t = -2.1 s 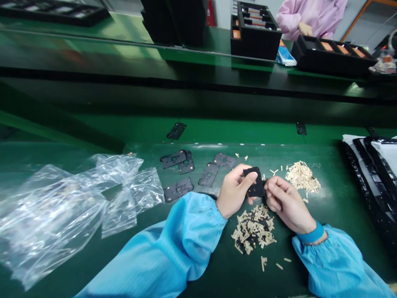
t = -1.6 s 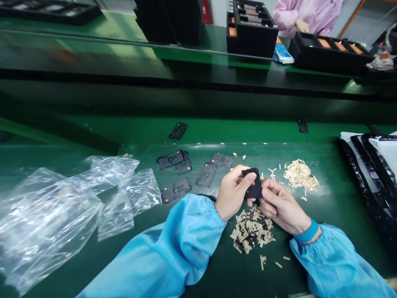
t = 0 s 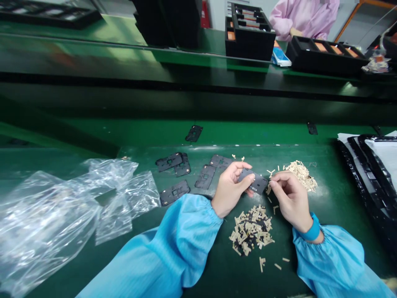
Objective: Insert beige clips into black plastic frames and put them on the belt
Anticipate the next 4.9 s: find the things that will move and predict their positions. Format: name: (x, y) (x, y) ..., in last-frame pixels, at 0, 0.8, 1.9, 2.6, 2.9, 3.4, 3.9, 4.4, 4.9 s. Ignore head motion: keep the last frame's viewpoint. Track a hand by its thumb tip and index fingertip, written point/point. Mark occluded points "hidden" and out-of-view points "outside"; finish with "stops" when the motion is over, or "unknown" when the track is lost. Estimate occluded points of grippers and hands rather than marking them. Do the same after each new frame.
black plastic frame: (254, 181) (254, 181) (256, 181) (256, 181) (257, 183) (259, 183) (258, 182) (288, 114) (288, 114)
left hand: (257, 176)/(249, 169) (257, 174)/(251, 168) (257, 174)/(249, 169) (260, 177)/(247, 176) (262, 179)/(250, 177) (259, 184)/(251, 182) (260, 183)/(255, 177) (240, 162)/(241, 160) (214, 153)/(221, 153)
right hand: (272, 182)/(271, 184) (272, 186)/(270, 189) (262, 194)/(266, 174) (265, 191)/(267, 173) (262, 191)/(262, 178) (271, 188)/(272, 185) (266, 186)/(267, 181) (276, 174)/(274, 170) (248, 217)/(239, 188)

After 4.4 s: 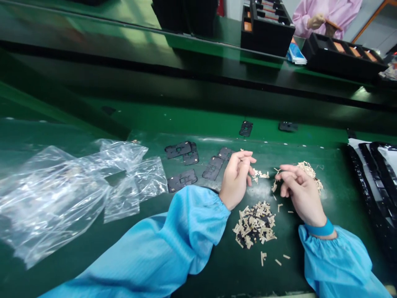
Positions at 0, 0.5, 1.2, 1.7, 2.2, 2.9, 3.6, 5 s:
small bunch of beige strips: (261, 175) (261, 175) (289, 178) (307, 180) (294, 177) stops
left hand: (250, 157)/(250, 155) (225, 145)/(232, 146) (271, 175)/(266, 153) (319, 190)/(311, 169) (268, 198)/(280, 186) outside/(283, 279) (231, 202)/(239, 186) (238, 175)/(242, 180)
right hand: (284, 173)/(282, 168) (252, 211)/(246, 183) (283, 240)/(279, 211) outside/(258, 287) outside/(274, 283) (282, 221)/(273, 199) (297, 228)/(300, 202) (263, 204)/(264, 207)

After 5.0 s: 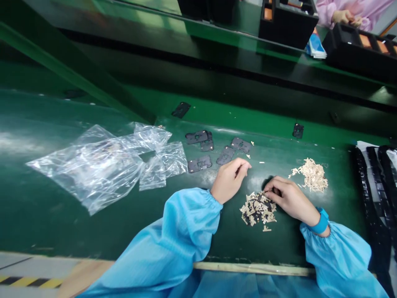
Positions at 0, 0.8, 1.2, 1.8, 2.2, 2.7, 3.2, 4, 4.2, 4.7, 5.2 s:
small beige and black clip: (263, 193) (265, 188) (270, 176) (264, 179) (265, 171) (263, 176) (265, 177) (264, 176) (264, 176) (263, 178) (266, 173)
left hand: (247, 165)/(249, 170) (262, 190)/(264, 187) (265, 174)/(264, 178) (261, 172)/(261, 176) (263, 174)/(264, 170) (265, 175)/(260, 176) (263, 178)/(261, 179) (262, 175)/(263, 177) (261, 177)/(265, 179) (258, 179)/(261, 183) (254, 170)/(259, 168)
right hand: (266, 192)/(267, 195) (269, 190)/(268, 194) (275, 176)/(272, 179) (269, 179)/(267, 182) (267, 168)/(268, 175) (265, 173)/(264, 178) (266, 174)/(266, 179) (264, 176)/(267, 179) (265, 176)/(266, 180) (264, 179)/(266, 182) (269, 179)/(269, 178)

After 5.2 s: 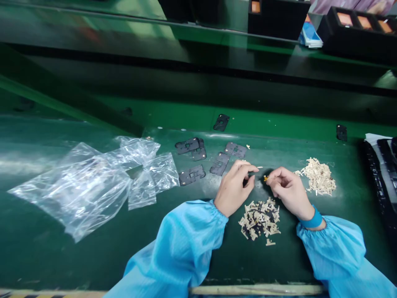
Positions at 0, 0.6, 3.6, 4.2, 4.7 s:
black plastic frame: (221, 123) (221, 123) (221, 123) (254, 118) (261, 165)
small beige and black clip: (265, 178) (263, 177) (276, 171) (275, 172) (270, 176)
left hand: (252, 175)/(258, 173) (258, 180)/(258, 183) (255, 139)/(255, 130) (248, 123)/(246, 125) (264, 163)/(250, 167)
right hand: (269, 185)/(270, 184) (268, 182)/(267, 182) (277, 169)/(277, 174) (276, 170)/(275, 175) (269, 176)/(272, 179)

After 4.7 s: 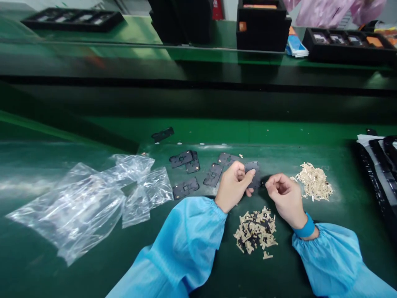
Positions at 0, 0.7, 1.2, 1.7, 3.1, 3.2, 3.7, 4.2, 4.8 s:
left hand: (258, 171)/(244, 176) (255, 175)/(242, 181) (255, 176)/(242, 181) (255, 175)/(243, 181) (257, 174)/(242, 179) (257, 174)/(243, 180) (254, 172)/(243, 178) (257, 177)/(248, 182) (254, 173)/(245, 167)
right hand: (264, 184)/(268, 187) (262, 188)/(265, 191) (262, 188)/(264, 190) (262, 188)/(264, 190) (257, 190)/(264, 191) (257, 189)/(265, 191) (266, 182)/(269, 187) (266, 183)/(268, 193) (272, 182)/(271, 180)

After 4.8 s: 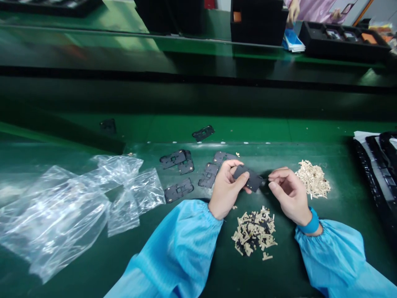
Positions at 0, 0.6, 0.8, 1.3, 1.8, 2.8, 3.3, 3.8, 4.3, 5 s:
black plastic frame: (249, 178) (249, 181) (249, 180) (249, 178) (251, 181) (290, 116) stops
small beige and black clip: (267, 177) (264, 181) (263, 181) (260, 185) hidden hidden hidden hidden hidden hidden
small beige and black clip: hidden hidden hidden hidden hidden hidden (252, 217) (259, 174) (260, 179) (259, 182)
left hand: (251, 173)/(242, 166) (253, 175)/(242, 169) (252, 174)/(241, 169) (251, 173)/(240, 170) (255, 176)/(242, 175) (247, 165)/(248, 163) (248, 165)/(250, 164) (257, 173)/(258, 175) (261, 180)/(257, 183) (261, 180)/(257, 182)
right hand: (270, 182)/(269, 180) (268, 183)/(267, 186) (267, 183)/(266, 186) (264, 187)/(262, 189) (258, 192)/(264, 172) (267, 185)/(265, 180) (259, 222)/(251, 221) (263, 175)/(262, 177) (263, 178)/(261, 180) (259, 184)/(262, 187)

